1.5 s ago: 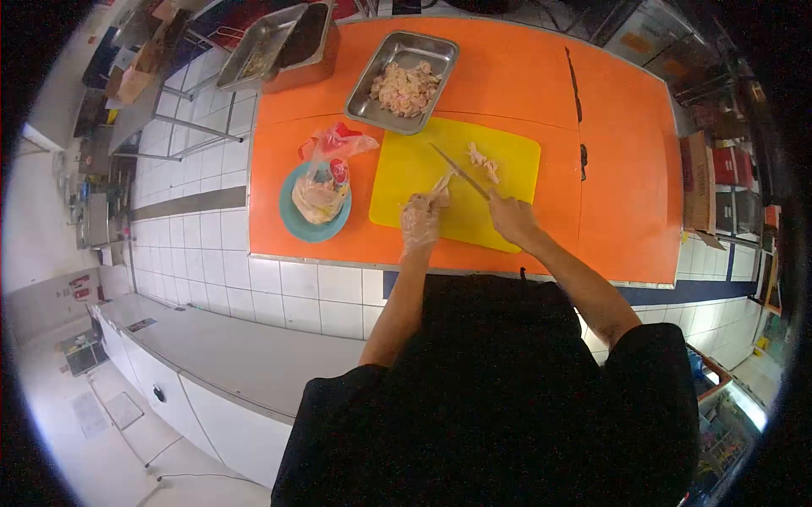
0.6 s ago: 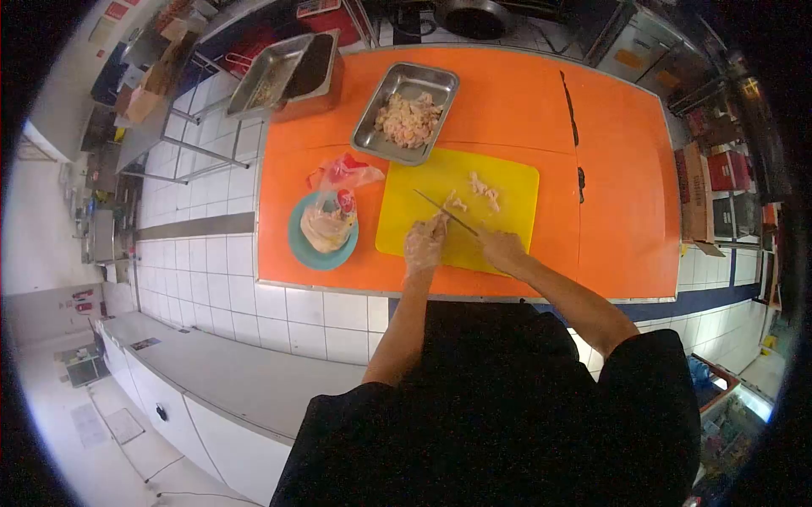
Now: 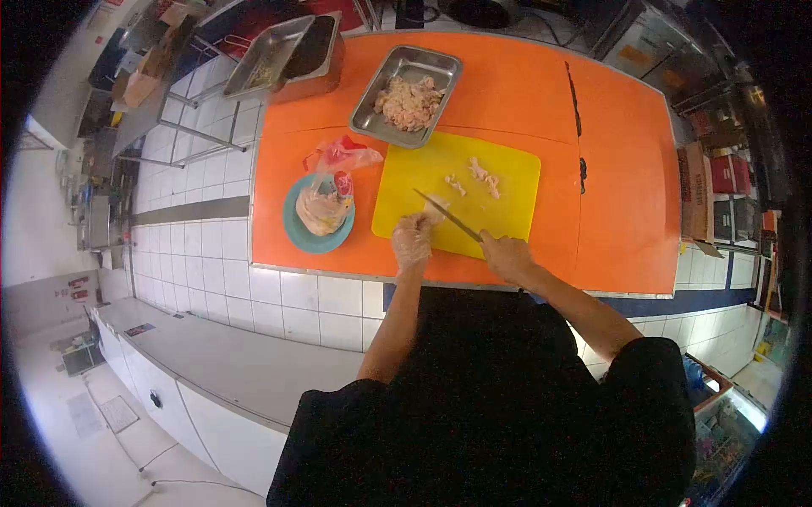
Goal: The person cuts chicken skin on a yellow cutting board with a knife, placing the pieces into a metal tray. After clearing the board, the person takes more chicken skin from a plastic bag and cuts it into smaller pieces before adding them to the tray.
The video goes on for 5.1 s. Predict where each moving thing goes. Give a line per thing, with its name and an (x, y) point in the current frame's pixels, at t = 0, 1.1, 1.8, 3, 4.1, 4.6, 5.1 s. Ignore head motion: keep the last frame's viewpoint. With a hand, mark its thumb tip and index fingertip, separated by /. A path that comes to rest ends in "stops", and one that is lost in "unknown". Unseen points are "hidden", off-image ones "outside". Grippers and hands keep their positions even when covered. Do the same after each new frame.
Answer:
chef's knife with yellow handle: (464, 227) (480, 228) (445, 213) (555, 217) (561, 215) (561, 215) (524, 203)
small piece of chicken skin: (433, 213) (440, 217) (431, 214) (449, 199) (398, 60) hidden hidden
small clump of chicken skin: (486, 179) (486, 179) (486, 179) (486, 179) (486, 179) (489, 184) (437, 211)
left hand: (428, 217)/(425, 215) (430, 226)/(427, 226) (431, 228)/(426, 228) (453, 204)/(450, 197) (418, 55)/(418, 50) (499, 179)/(497, 182) (446, 205)/(439, 209)
right hand: (484, 241)/(490, 234) (498, 239)/(504, 233) (461, 222)/(457, 211) (552, 230)/(553, 228) (561, 219)/(559, 230) (559, 223)/(559, 229) (535, 214)/(534, 216)

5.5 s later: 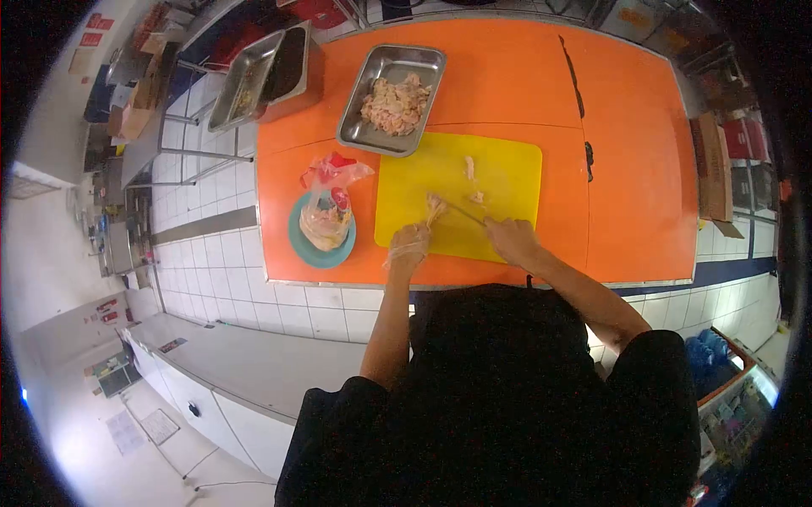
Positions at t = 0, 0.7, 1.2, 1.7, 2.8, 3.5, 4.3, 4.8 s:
chef's knife with yellow handle: (475, 219) (468, 217) (486, 203) (486, 202) (517, 222) (563, 207) stops
small clump of chicken skin: (434, 208) (435, 202) (443, 199) (438, 203) (439, 204) (424, 163) hidden hidden
left hand: (428, 221)/(423, 225) (432, 217)/(428, 213) (426, 210)/(423, 213) (424, 206)/(418, 207) (434, 195)/(427, 196) (439, 155)/(431, 154) (484, 186)/(479, 168) (470, 172)/(469, 170)
right hand: (486, 232)/(493, 224) (483, 224)/(488, 217) (502, 214)/(510, 209) (502, 216)/(511, 214) (530, 237)/(534, 227) (560, 216)/(557, 224) stops

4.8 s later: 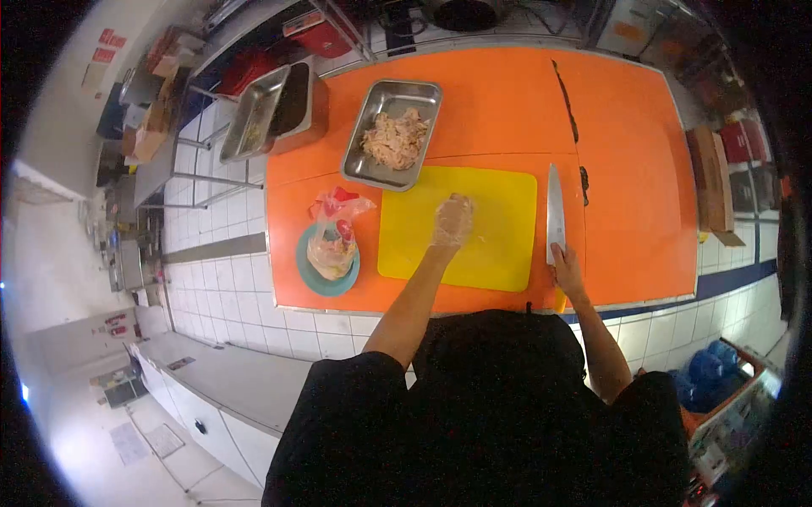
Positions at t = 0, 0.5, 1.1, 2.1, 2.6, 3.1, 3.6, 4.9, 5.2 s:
chef's knife with yellow handle: (556, 233) (555, 234) (556, 235) (543, 225) (483, 249) (487, 251) (537, 247) (569, 237) (568, 234)
thin strip of chicken skin: hidden hidden hidden (478, 218) (485, 224) (481, 225) (480, 225) (404, 145) hidden
left hand: (468, 204)/(467, 201) (402, 127)/(405, 122) (392, 149)/(383, 154) (460, 218)/(460, 216) (456, 243)/(454, 240) (450, 237)/(448, 235) (459, 227)/(456, 221) (416, 128)/(408, 121) (352, 195)/(351, 186)
right hand: (553, 242)/(552, 252) (551, 241)/(552, 248) (552, 240)/(552, 250) (542, 240)/(541, 247) (503, 265)/(505, 255) (509, 262)/(508, 252) (539, 264)/(544, 260) (560, 251)/(562, 254) (565, 241)/(561, 251)

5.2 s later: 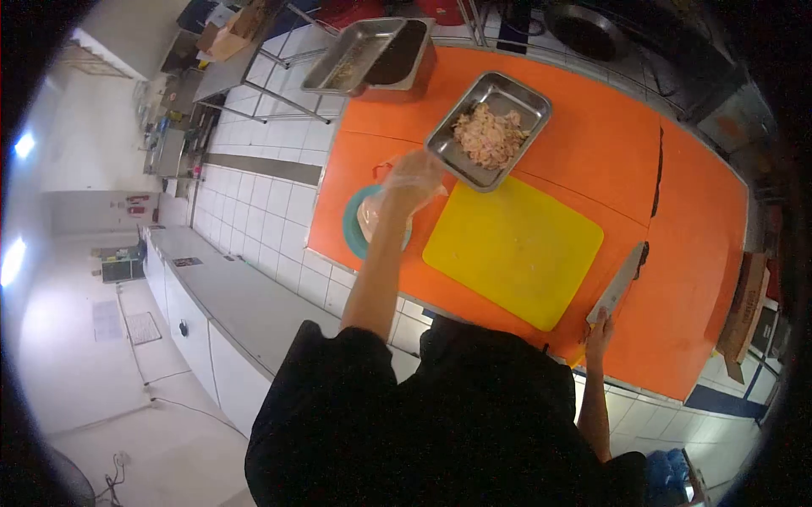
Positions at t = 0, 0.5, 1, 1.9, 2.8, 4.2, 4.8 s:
clear and red plastic bag of chicken skin: (373, 210) (383, 202) (390, 199) (377, 207) (360, 210) (359, 211) (359, 218)
left hand: (433, 177)/(434, 167) (400, 219)/(396, 210) (412, 209)/(405, 200) (419, 201)/(411, 196) (380, 226)/(372, 217) (386, 235)/(376, 233) (362, 233)/(364, 215)

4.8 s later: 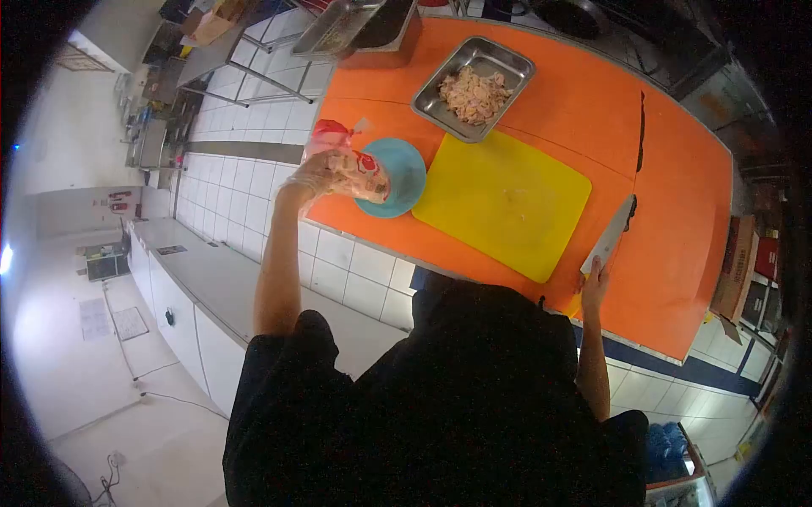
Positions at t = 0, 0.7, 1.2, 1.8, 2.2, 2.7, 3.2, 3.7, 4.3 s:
chef's knife with yellow handle: (601, 252) (602, 253) (602, 252) (602, 253) (513, 237) (528, 217) (538, 218) (534, 229) (539, 222)
clear and red plastic bag of chicken skin: (349, 165) (418, 165) stops
large bunch of chicken skin: hidden (473, 144) (562, 206) (562, 206) (562, 206) (524, 184) (539, 173) stops
broad sheet of chicken skin: hidden hidden (555, 216) (541, 180) (479, 157) (492, 188) (499, 203) (494, 200) (490, 199)
left hand: (352, 179)/(353, 162) (463, 174)/(466, 130) (500, 188)/(498, 170) (549, 184)/(552, 182) (490, 153)/(487, 142) (496, 178)/(490, 177) (492, 196)/(479, 192) (486, 189)/(486, 175) (479, 200)/(472, 189)
right hand: (598, 254)/(589, 262) (598, 256)/(589, 262) (599, 255)/(589, 265) (598, 257)/(587, 266) (528, 243)/(532, 246) (540, 241)/(545, 240) (548, 236)/(552, 241) (544, 246)/(550, 250) (547, 242)/(554, 242)

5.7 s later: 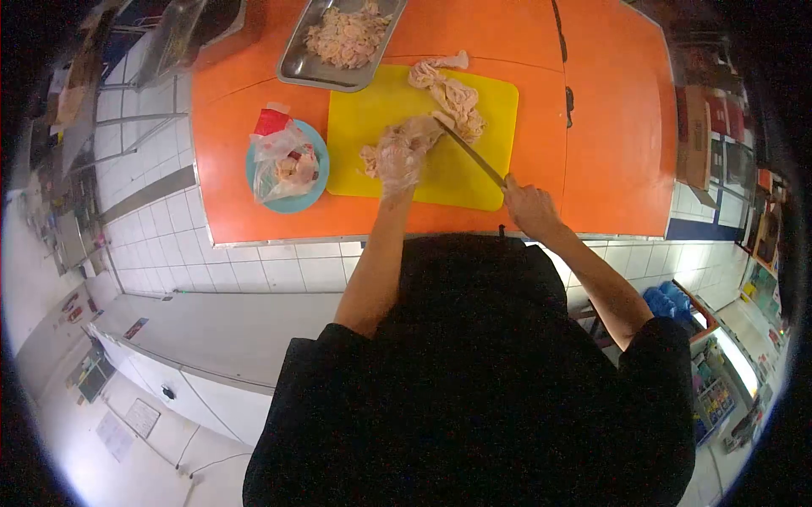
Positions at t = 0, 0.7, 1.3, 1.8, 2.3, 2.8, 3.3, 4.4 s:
chef's knife with yellow handle: (490, 172) (452, 154) (431, 138) (471, 147) (421, 123) (479, 172) (438, 139) (459, 180)
left hand: (423, 138)/(412, 121) (414, 146)/(403, 129) (420, 152)/(404, 135) (413, 155)/(396, 128) (410, 155)/(391, 124) (423, 151)/(395, 129) (418, 150)/(403, 135) (405, 162)/(387, 135)
right hand: (504, 190)/(511, 183) (477, 174)/(478, 163) (453, 152)/(450, 132) (485, 166)/(494, 161) (446, 144)/(443, 126) (502, 191)/(506, 184) (462, 158)/(465, 149) (480, 198)/(482, 186)

